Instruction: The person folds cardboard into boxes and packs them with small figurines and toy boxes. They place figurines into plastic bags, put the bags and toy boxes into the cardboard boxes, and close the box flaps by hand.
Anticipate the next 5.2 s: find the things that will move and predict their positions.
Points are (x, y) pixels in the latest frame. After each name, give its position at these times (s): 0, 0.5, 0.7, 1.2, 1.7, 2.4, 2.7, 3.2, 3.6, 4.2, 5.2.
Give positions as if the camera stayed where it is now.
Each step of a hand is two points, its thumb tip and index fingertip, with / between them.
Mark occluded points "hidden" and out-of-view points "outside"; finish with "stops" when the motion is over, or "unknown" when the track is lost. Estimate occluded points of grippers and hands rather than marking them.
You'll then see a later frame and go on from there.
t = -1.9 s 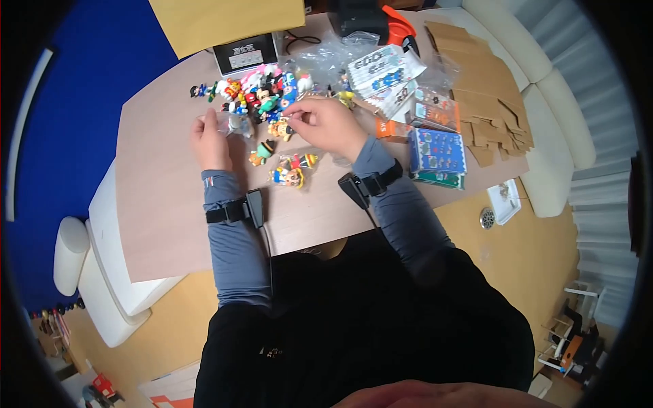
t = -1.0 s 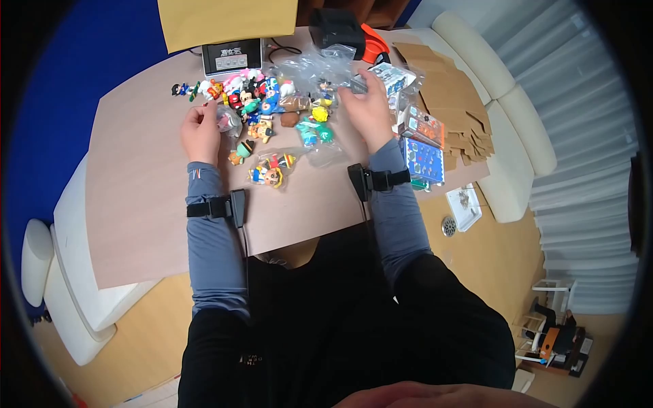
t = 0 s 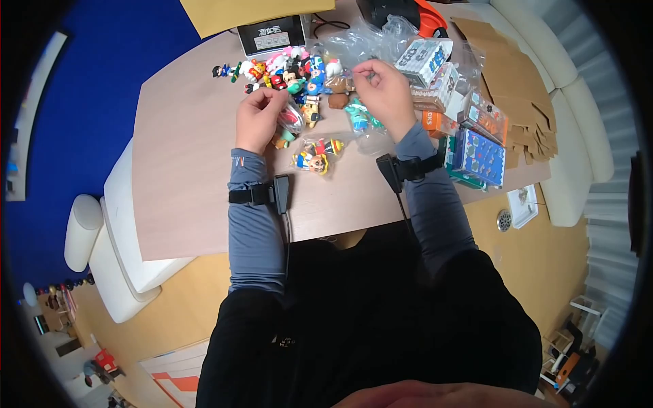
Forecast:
clear plastic bag with straw-hat figurine: (317, 155) (317, 155) (317, 155) (319, 155) (321, 132) (321, 129) (321, 129) (314, 111) (300, 98) (299, 94) (309, 102)
left hand: (285, 93)/(284, 100) (310, 115)/(306, 102) (297, 115)/(297, 104) (322, 132)/(325, 120) (328, 122)/(325, 113) (327, 117)/(323, 118) (320, 110)/(319, 117) (282, 90)/(286, 95) (260, 88)/(268, 89) (257, 85)/(269, 84) (327, 115)/(317, 97)
right hand: (359, 77)/(358, 72) (349, 88)/(350, 81) (345, 91)/(345, 81) (347, 84)/(348, 81) (333, 87)/(336, 118) (322, 112)/(325, 113) (324, 104)/(330, 113) (336, 84)/(340, 101) (329, 94)/(319, 104) (333, 84)/(328, 89) (327, 95)/(327, 102)

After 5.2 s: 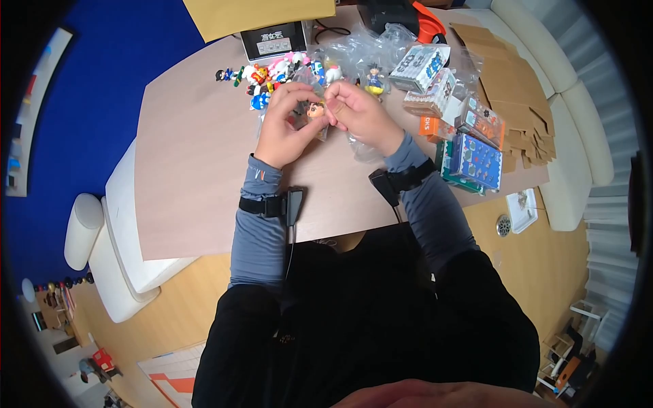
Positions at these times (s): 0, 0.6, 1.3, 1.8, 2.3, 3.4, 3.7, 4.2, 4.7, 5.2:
clear plastic bag with straw-hat figurine: (309, 107) (282, 75) (267, 88) (237, 88) (230, 167) (230, 158) stops
clear plastic bag with pink and white figurine: (293, 133) (293, 133) (293, 133) (293, 133) (293, 133) (305, 133) (314, 130) (310, 112) (332, 83) (320, 82)
left hand: (327, 120)/(317, 102) (266, 62)/(267, 60) (248, 59)/(252, 61) (212, 80)/(212, 78) (263, 185)/(250, 178) (296, 140)/(286, 128) (307, 131)/(297, 132) (283, 99)/(284, 105) (279, 80)/(294, 77) (275, 85)/(285, 85)
right hand: (327, 100)/(326, 107) (346, 77)/(343, 84) (348, 77)/(345, 86) (351, 75)/(345, 82) (345, 78)/(342, 82) (346, 78)/(343, 85) (351, 74)/(346, 82) (351, 75)/(347, 82) (340, 87)/(322, 89) (352, 74)/(338, 77)

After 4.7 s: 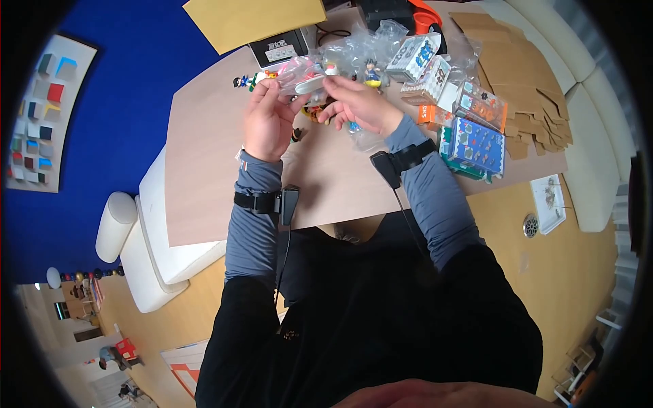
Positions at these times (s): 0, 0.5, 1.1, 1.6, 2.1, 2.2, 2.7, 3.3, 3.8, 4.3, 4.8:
clear plastic bag with pink and white figurine: (302, 79) (302, 80) (309, 89) (276, 79) (268, 85) (273, 86) (302, 114) (271, 77) (230, 87) (255, 153) (234, 153)
clear plastic bag with teal figurines: (361, 134) (361, 134) (361, 134) (361, 134) (361, 134) (361, 134) (361, 134) (361, 134) (361, 134) (358, 119) (346, 124)
left hand: (272, 83)/(283, 79) (274, 87)/(283, 87) (256, 100)/(259, 101) (271, 103)/(269, 101) (278, 103)/(281, 91) (282, 102)/(285, 90) (281, 99)/(286, 98) (259, 58)/(261, 58) (203, 84)/(208, 81) (218, 134)/(214, 132) (306, 129)/(307, 118)
right hand: (325, 83)/(315, 87) (337, 70)/(328, 75) (343, 70)/(341, 70) (290, 44)/(296, 39) (287, 42)/(289, 46) (292, 44)/(293, 48) (348, 103)/(349, 99) (364, 131)/(371, 122) (355, 154)/(359, 124) (366, 135)/(366, 124) (377, 111)/(372, 109)

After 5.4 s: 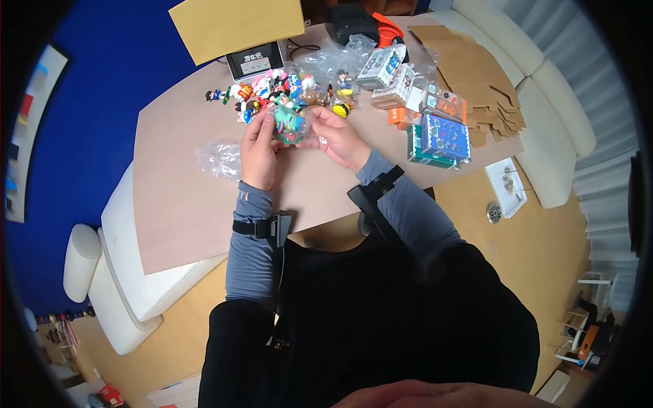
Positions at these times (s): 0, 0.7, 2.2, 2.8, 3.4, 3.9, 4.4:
clear plastic bag with straw-hat figurine: (220, 160) (220, 160) (220, 160) (246, 168) (270, 126) (312, 127) (313, 124)
clear plastic bag with pink and white figurine: (220, 159) (220, 159) (220, 159) (249, 167) (274, 124) (319, 124) (321, 122)
clear plastic bag with teal figurines: (292, 125) (267, 73) (226, 146) (244, 164) (269, 127) (309, 128) (309, 125)
left hand: (269, 117)/(275, 109) (250, 60)/(252, 59) (201, 140)/(189, 141) (234, 167)/(226, 154) (254, 132)/(245, 115) (308, 132)/(305, 109) (267, 152)/(265, 154)

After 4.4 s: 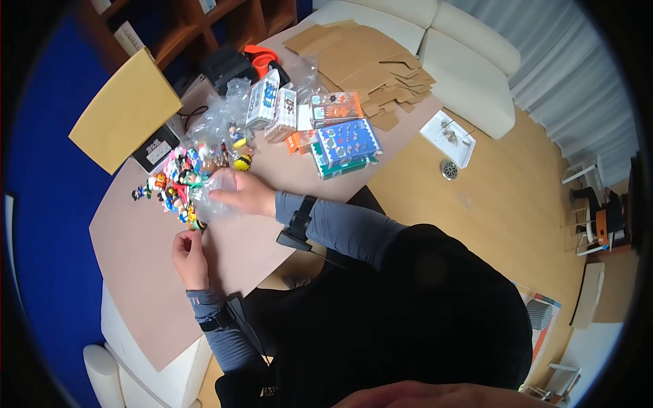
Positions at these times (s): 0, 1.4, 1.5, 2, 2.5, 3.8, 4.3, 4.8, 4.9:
clear plastic bag with straw-hat figurine: (216, 194) (330, 67) (330, 67) stops
clear plastic bag with pink and white figurine: (216, 194) (330, 67) (330, 67) stops
clear plastic bag with teal figurines: (216, 194) (332, 67) stops
clear plastic bag with brown figurine: (209, 159) (209, 159) (209, 159) (209, 159) (210, 159) (204, 152) (198, 158) (204, 181) (203, 184)
left hand: (195, 232)/(195, 235) (195, 225)/(194, 228) (195, 226)/(194, 228) (195, 226)/(194, 228) (195, 226)/(194, 228) (185, 182)/(175, 174) (196, 183)/(183, 175) (185, 186)/(188, 181) (183, 187)/(185, 184)
right hand: (213, 195)/(211, 186) (328, 82)/(334, 47) (327, 82)/(333, 48) (327, 71)/(334, 40) (220, 176)/(214, 155) (191, 137)/(194, 137) (187, 145)/(190, 142) (190, 174)/(193, 169) (189, 179)/(191, 173)

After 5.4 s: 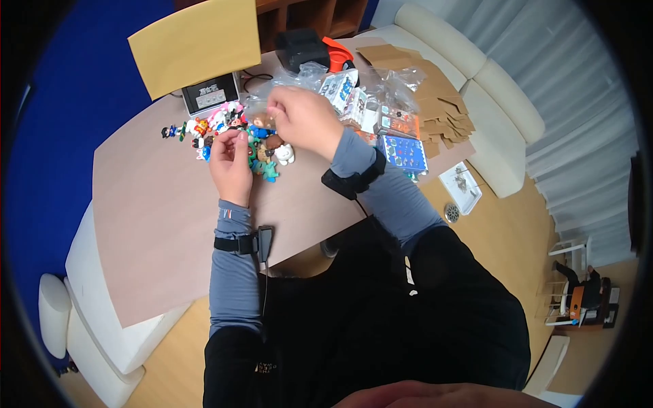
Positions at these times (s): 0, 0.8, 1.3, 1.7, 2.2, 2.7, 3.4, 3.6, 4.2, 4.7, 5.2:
clear plastic bag with brown figurine: (261, 120) (267, 119) (269, 120) (270, 118) (269, 117) (266, 118) (270, 123) (270, 124) (274, 137) (266, 145) (263, 146)
left hand: (244, 135)/(242, 133) (250, 138)/(247, 132) (239, 136)/(237, 136) (237, 135)/(242, 136) (249, 136)/(247, 130) (253, 139)/(252, 132) (247, 140)/(255, 133) (247, 140)/(256, 134) (268, 144)/(271, 135) (273, 147)/(269, 130) (269, 145)/(265, 133)
right hand: (274, 109)/(276, 107) (282, 99)/(277, 105) (291, 105)/(284, 110) (293, 96)/(293, 97) (283, 93)/(283, 95) (284, 94)/(280, 102) (295, 107)/(292, 112) (290, 109)/(286, 114) (281, 127)/(278, 123) (274, 141)/(272, 134) (275, 139)/(273, 134)

